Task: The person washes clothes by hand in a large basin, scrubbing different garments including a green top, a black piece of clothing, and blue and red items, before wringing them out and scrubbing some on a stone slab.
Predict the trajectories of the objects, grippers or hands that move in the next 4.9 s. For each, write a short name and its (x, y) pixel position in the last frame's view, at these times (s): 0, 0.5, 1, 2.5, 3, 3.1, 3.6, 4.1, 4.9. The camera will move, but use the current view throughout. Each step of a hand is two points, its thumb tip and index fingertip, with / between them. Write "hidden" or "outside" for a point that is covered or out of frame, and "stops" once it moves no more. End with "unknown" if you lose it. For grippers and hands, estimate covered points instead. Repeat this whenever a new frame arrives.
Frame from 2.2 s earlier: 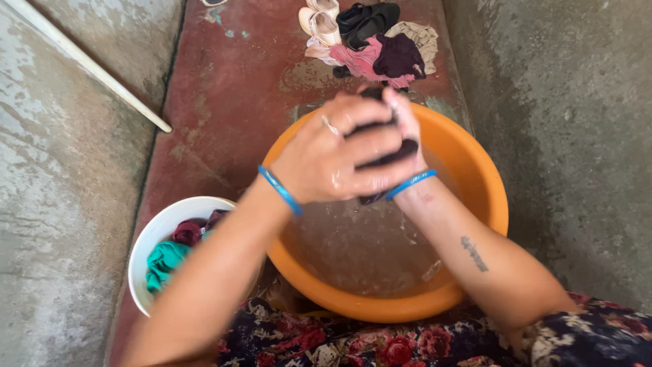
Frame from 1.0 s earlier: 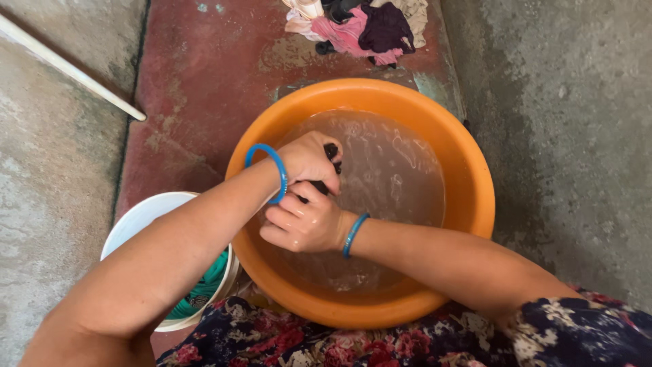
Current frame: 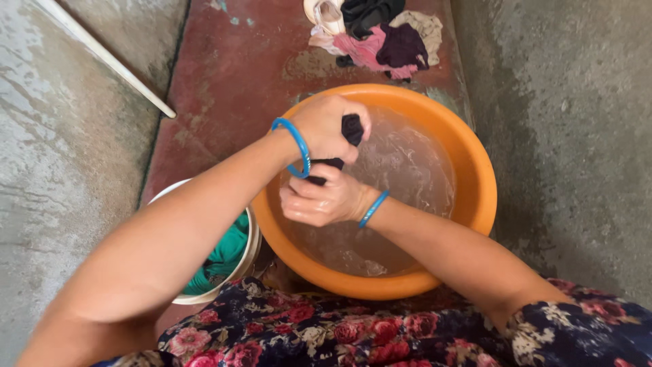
small dark navy garment: (338, 150) (347, 142) (346, 57) hidden hidden hidden hidden hidden (255, 110)
left hand: (347, 155)/(359, 135) (363, 222)/(369, 212) (324, 60)/(297, 58) (358, 142)/(368, 134) (368, 139)/(372, 131) (368, 140)/(371, 130) (366, 142)/(367, 130) (360, 137)/(363, 127) (266, 112)/(205, 72)
right hand: (297, 202)/(298, 201) (376, 117)/(325, 117) (374, 51)/(393, 35) (301, 193)/(295, 186) (300, 182)/(305, 173) (308, 172)/(314, 167) (305, 180)/(302, 173) (304, 190)/(302, 181) (272, 121)/(284, 93)

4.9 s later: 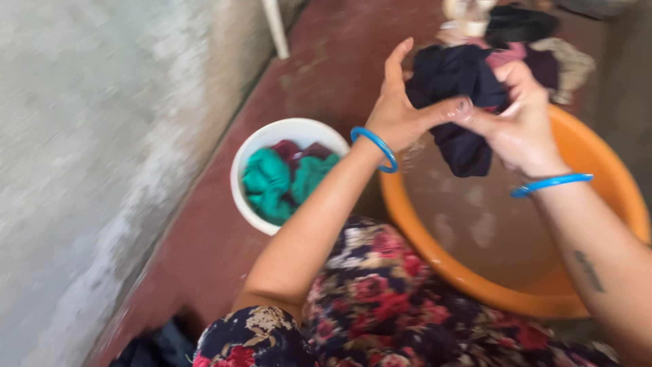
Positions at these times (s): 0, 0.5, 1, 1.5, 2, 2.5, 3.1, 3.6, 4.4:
small dark navy garment: (458, 97) (261, 129) (284, 158) (215, 196) (97, 336) (87, 342) hidden hidden hidden
white bucket with clothes: (290, 175) (290, 175) (289, 182) (228, 219) outside outside hidden hidden hidden
large orange basin: (514, 209) (514, 209) (514, 209) (514, 209) (514, 209) (514, 209) (469, 260) (478, 234) (325, 151)
left hand: (451, 102)/(401, 43) (249, 147)/(222, 114) (244, 190)/(230, 181) (197, 254)/(182, 229) outside (196, 242)/(174, 222) (398, 167)/(392, 154) (387, 172)/(388, 162) (242, 162)/(247, 154)
right hand: (451, 112)/(475, 91) (287, 125)/(295, 105) (319, 157)/(329, 133) (258, 201)/(264, 177) (158, 329)/(129, 310) (211, 254)/(173, 214) (587, 299)/(615, 262) (590, 231)/(584, 226) (391, 102)/(390, 97)

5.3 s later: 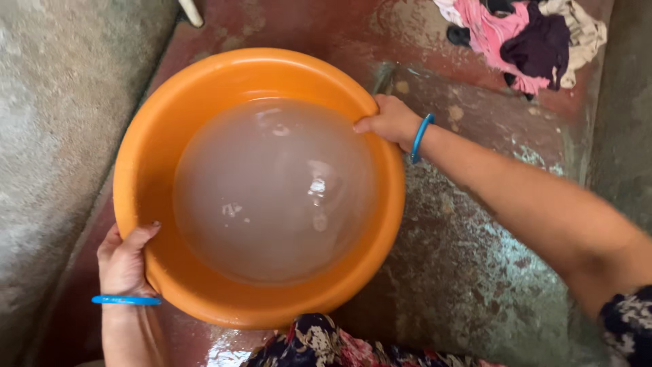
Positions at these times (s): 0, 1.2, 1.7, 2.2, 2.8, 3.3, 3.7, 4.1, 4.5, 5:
large orange basin: (260, 189) (267, 176) (267, 176) (267, 176) (267, 176) (291, 179) (312, 175) stops
blue and black cloth: hidden (533, 232) (565, 211) (451, 192) (440, 195) (450, 202) (479, 215) (587, 144) (464, 200) (442, 198)
blue soap bar: hidden hidden (605, 238) (460, 228) (482, 216) (498, 207) (544, 209) (524, 246) (508, 274) (464, 177)
left hand: (150, 228)/(145, 214) (394, 225)/(382, 218) (422, 245)/(412, 218) (337, 137)/(352, 154) (401, 139)/(400, 131) (392, 179)/(377, 133) (460, 186)/(480, 173) (554, 125)/(597, 114) (397, 211)/(395, 206) (447, 169)/(445, 157)
right hand: (357, 130)/(357, 113) (531, 228)/(542, 216) (545, 241)/(566, 206) (449, 197)/(431, 195) (437, 192)/(448, 184) (473, 173)/(470, 161) (500, 230)/(487, 196) unknown

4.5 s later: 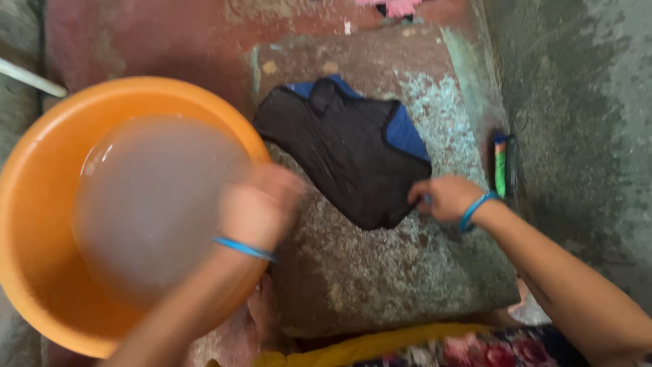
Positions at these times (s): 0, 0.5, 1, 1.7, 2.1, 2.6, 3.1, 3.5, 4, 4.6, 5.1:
blue and black cloth: (346, 151) (343, 153) (320, 144) (335, 177) (337, 181) (358, 175) (341, 174) (360, 146) (347, 163) (357, 149) (353, 159)
blue soap bar: (425, 200) (350, 123) (373, 168) (333, 143) (310, 129) (317, 204) (309, 117) (459, 116) (344, 110) (324, 202) (373, 159)
left hand: (285, 196)/(283, 191) (312, 129)/(311, 117) (406, 212)/(379, 163) (387, 262)/(377, 253) (388, 269)/(378, 258) (395, 273)/(399, 248) (345, 219)/(348, 209) (362, 229)/(367, 216) (359, 250)/(352, 245) (370, 247)/(355, 246) (312, 147)/(294, 129)
right hand: (419, 208)/(410, 197) (343, 133)/(348, 112) (368, 177)/(360, 146) (308, 151)/(303, 130) (304, 146)/(304, 122) (320, 203)/(311, 177) (305, 125)/(299, 111) (448, 105)/(455, 94) (326, 137)/(328, 112) (330, 183)/(328, 157) (375, 175)/(369, 158)

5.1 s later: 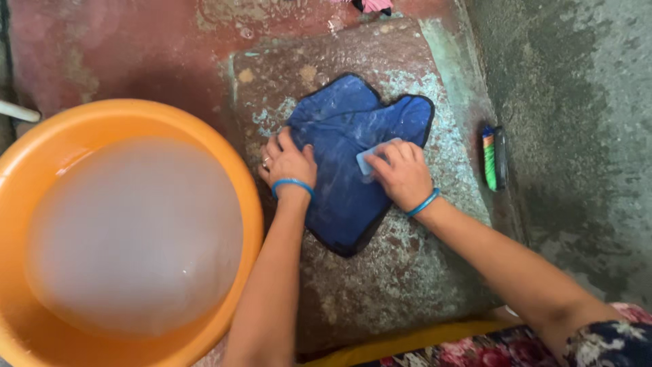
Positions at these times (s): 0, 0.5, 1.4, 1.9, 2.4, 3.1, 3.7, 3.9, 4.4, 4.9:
blue and black cloth: (351, 161) (357, 164) (340, 163) (347, 188) (351, 159) (346, 186) (348, 183) (349, 183) (346, 180) (341, 177)
blue soap bar: (372, 160) (408, 215) (459, 217) stops
scrub brush with green bristles: (493, 158) (493, 158) (407, 138) (354, 128) (315, 180) (337, 87) (312, 113) (308, 135) (314, 103) (359, 74)
left hand: (309, 150)/(289, 132) (327, 127)/(311, 108) (425, 245)/(426, 225) (191, 145)/(210, 153) (349, 246)/(356, 230) (366, 270)/(361, 262) (375, 265)/(364, 259) (375, 262)/(364, 257) (374, 260)/(362, 255) (373, 257)/(361, 253)
right hand: (377, 175)/(369, 158) (410, 185)/(401, 177) (414, 143)/(398, 109) (365, 177)/(327, 154) (338, 177)/(302, 158) (332, 113)/(306, 91) (309, 130)/(282, 106) (306, 155)/(283, 136) (306, 121)/(281, 97) (344, 103)/(325, 74)

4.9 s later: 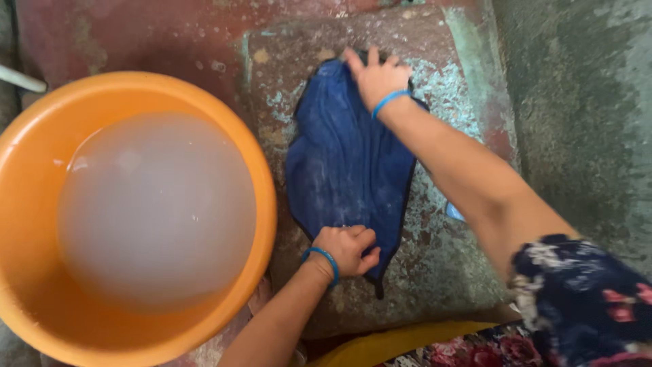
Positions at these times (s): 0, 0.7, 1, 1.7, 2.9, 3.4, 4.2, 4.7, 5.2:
blue and black cloth: (348, 168) (352, 156) (351, 157) (367, 150) (353, 136) (351, 143) (353, 137) (352, 135) (355, 115)
scrub brush with green bristles: (375, 63) (369, 176) (369, 136) (376, 71) (319, 168) (348, 142) (496, 166) stops
left hand: (377, 249)/(365, 245) (354, 202)/(309, 170) (370, 211)/(315, 172) (350, 202)/(347, 191) (390, 255)/(387, 251) (386, 254)/(382, 245) (223, 141)/(246, 147) (216, 143)/(236, 134) (346, 157)/(333, 132)
right hand: (355, 93)/(336, 62) (364, 182)/(350, 163) (354, 147)/(341, 122) (355, 83)/(345, 77) (326, 181)/(302, 172) (348, 156)/(325, 141) (345, 150)/(346, 112) (334, 161)/(334, 129) (351, 188)/(353, 150)

